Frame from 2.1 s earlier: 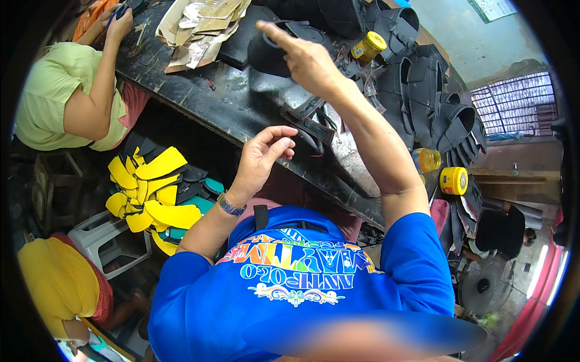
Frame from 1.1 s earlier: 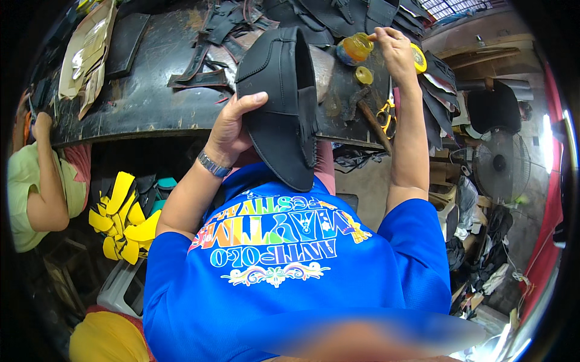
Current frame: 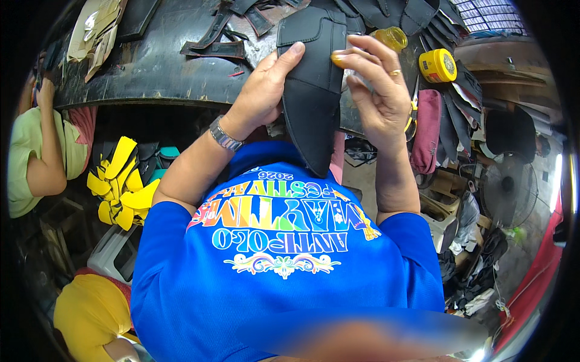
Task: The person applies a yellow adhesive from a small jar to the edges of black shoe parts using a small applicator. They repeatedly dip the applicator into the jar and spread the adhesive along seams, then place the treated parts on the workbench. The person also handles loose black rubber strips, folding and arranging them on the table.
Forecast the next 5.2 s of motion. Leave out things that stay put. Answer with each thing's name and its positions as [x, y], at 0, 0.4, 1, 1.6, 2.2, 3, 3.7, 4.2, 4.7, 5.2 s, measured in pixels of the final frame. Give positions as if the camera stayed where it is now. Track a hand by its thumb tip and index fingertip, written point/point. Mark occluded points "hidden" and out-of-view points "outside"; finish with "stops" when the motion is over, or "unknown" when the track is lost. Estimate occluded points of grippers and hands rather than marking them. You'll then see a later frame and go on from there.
black loafer shoe upper: [313, 83] [305, 90] [306, 93] [307, 99] [305, 100] [295, 70] [321, 63] [327, 66] stops
left hand: [299, 45]/[317, 50] [299, 74]/[308, 60] [295, 62]/[308, 59] [296, 66]/[312, 63] [294, 61]/[308, 64] [265, 46]/[326, 59] [300, 58]/[319, 53] [314, 66]/[328, 58] stops
right hand: [352, 81]/[341, 58] [340, 75]/[329, 57] [342, 85]/[323, 66] [339, 93]/[320, 85] [349, 90]/[334, 87] [368, 107]/[420, 68] [407, 46]/[400, 38] [390, 68]/[384, 44] [366, 68]/[349, 45] [370, 68]/[360, 46]

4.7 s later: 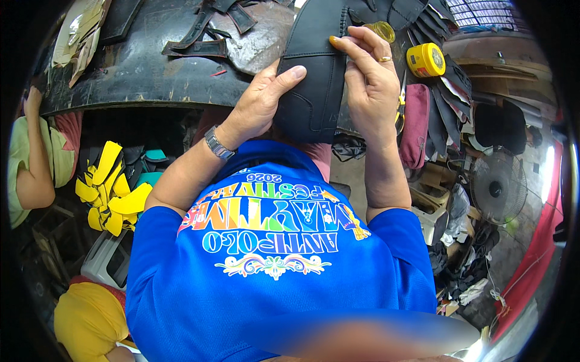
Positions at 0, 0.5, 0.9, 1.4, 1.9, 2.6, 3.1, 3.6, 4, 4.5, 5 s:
black loafer shoe upper: [313, 65] [313, 66] [310, 68] [310, 68] [306, 65] [299, 61] [295, 60] [313, 71] [315, 75] [311, 75] [316, 79]
left hand: [300, 67]/[312, 55] [299, 67]/[312, 58] [299, 67]/[313, 58] [298, 65]/[313, 57] [294, 62]/[311, 60] [279, 65]/[298, 57] [269, 64]/[292, 59] [292, 83]/[306, 71] [294, 84]/[307, 72] [292, 82]/[307, 73] [299, 92]/[311, 79]
right hand: [352, 64]/[334, 40] [356, 64]/[346, 41] [350, 66]/[335, 45] [342, 78]/[325, 61] [373, 68]/[364, 47] [340, 120]/[370, 80] [335, 122]/[355, 88] [350, 76]/[336, 52] [354, 75]/[348, 62] [362, 83]/[358, 59] [324, 97]/[377, 50]

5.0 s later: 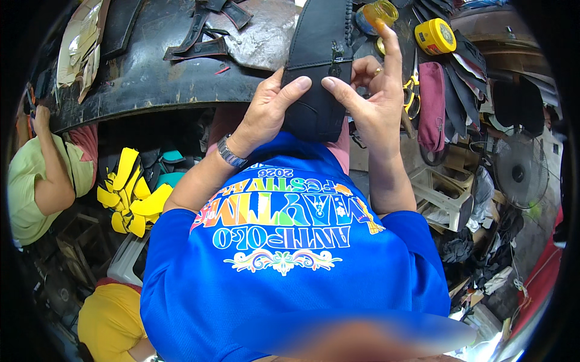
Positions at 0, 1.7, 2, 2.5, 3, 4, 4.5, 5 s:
black loafer shoe upper: [319, 65] [302, 56] [283, 27] [222, 61] outside outside stops
small gold jar lid: [382, 45] [382, 45] [382, 45] [382, 45] [382, 45] [382, 45] [397, 43] [393, 20]
left hand: [303, 80]/[315, 65] [287, 69]/[304, 56] [255, 63]/[280, 43] [167, 67]/[185, 40] outside outside [364, 31]/outside [382, 45]/[376, 13]
right hand: [329, 83]/[378, 28] [346, 97]/[390, 50] [344, 108]/[377, 55] [326, 59]/[303, 38] [314, 79]/[333, 31] [379, 67]/[421, 44] [387, 45]/[427, 32] [393, 31]/outside

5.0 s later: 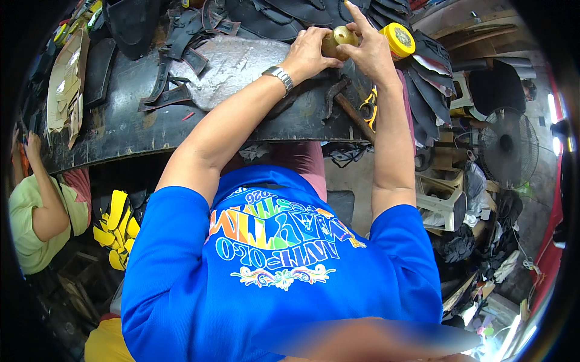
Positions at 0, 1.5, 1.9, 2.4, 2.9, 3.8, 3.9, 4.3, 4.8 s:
small glass jar of yellow adhesive: [333, 45] hidden [342, 54] [353, 50] [361, 48] [369, 47] stops
small gold jar lid: [343, 36] hidden hidden [362, 43] [369, 40] [376, 41] [376, 41] [378, 40] [382, 42]
left hand: [340, 64]/[329, 32] [343, 61]/[332, 46] [348, 70]/[341, 45] [359, 67]/[346, 41] [365, 66]/[351, 40] [370, 67]/[357, 38] [371, 65]/[357, 38] [371, 64]/[357, 34] [336, 112]/[338, 104]
right hand: [345, 47]/[350, 5] [337, 33]/[360, 16] [338, 44]/[350, 16] [359, 52]/[370, 35] [367, 49]/[376, 41] [388, 50]/[385, 42] [381, 54]/[385, 48] [381, 63]/[398, 48] [319, 169]/[327, 147]

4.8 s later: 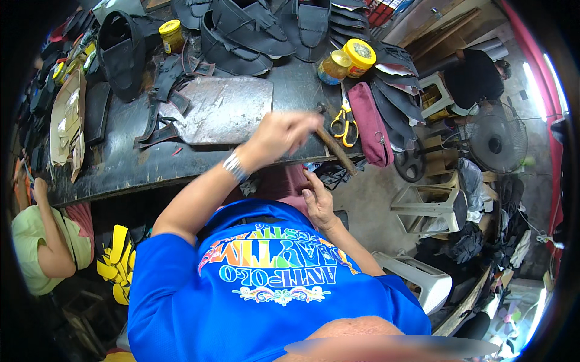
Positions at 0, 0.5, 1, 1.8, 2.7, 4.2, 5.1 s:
black strip with reddish edges: [159, 137] [159, 137] [159, 137] [160, 136] [145, 128] [137, 147] [146, 144]
left hand: [308, 132]/[310, 126] [219, 207]/[217, 200] [217, 203]/[218, 199] [161, 152]/[154, 141] [141, 134]/[140, 127] [133, 150]/[133, 143] [139, 155]/[138, 150]
right hand: [304, 190]/[307, 169] [285, 189]/[290, 180] [286, 155]/[294, 133] [284, 139]/[291, 115] [187, 172]/[171, 152] [171, 94]/[148, 85] [171, 67]/[167, 40]

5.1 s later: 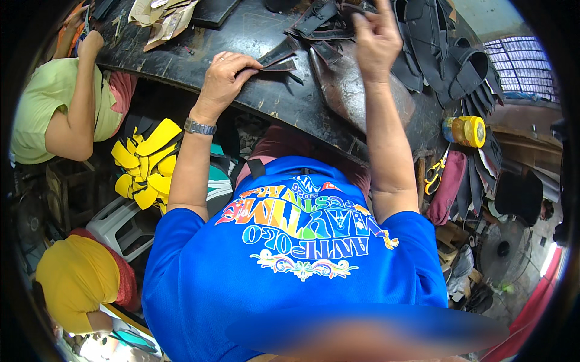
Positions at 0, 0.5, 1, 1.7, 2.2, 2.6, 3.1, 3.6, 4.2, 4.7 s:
black strip with reddish edges: [274, 67] [252, 69] stops
black rubber strip: [349, 18] [372, 82] [366, 98] [451, 128] [427, 121] [463, 105] [465, 78] [471, 78] hidden hidden
black slotted rubber strip: hidden hidden hidden [347, 52] [347, 34] [329, 5] [330, 35] [332, 36] [342, 45] [330, 47]
curved black rubber strip: hidden hidden hidden hidden [369, 63] [369, 63] [369, 63] [369, 63] [372, 94] [391, 108]
left hand: [254, 70]/[256, 64] [320, 70]/[335, 55] [343, 68]/[367, 61] [337, 55]/[353, 46] [345, 46]/[349, 39] [341, 24]/[345, 14] [341, 51]/[346, 44] [334, 39]/[345, 39] [325, 29]/[346, 30] [310, 33]/[331, 34]
right hand: [354, 21]/outside [380, 118]/[400, 76] [375, 125]/[393, 91] [442, 133]/[469, 125] [427, 124]/[438, 110] [460, 109]/[473, 101] [464, 88]/[474, 78] [466, 80]/[488, 77] [364, 98]/[391, 65] [398, 118]/[415, 101]

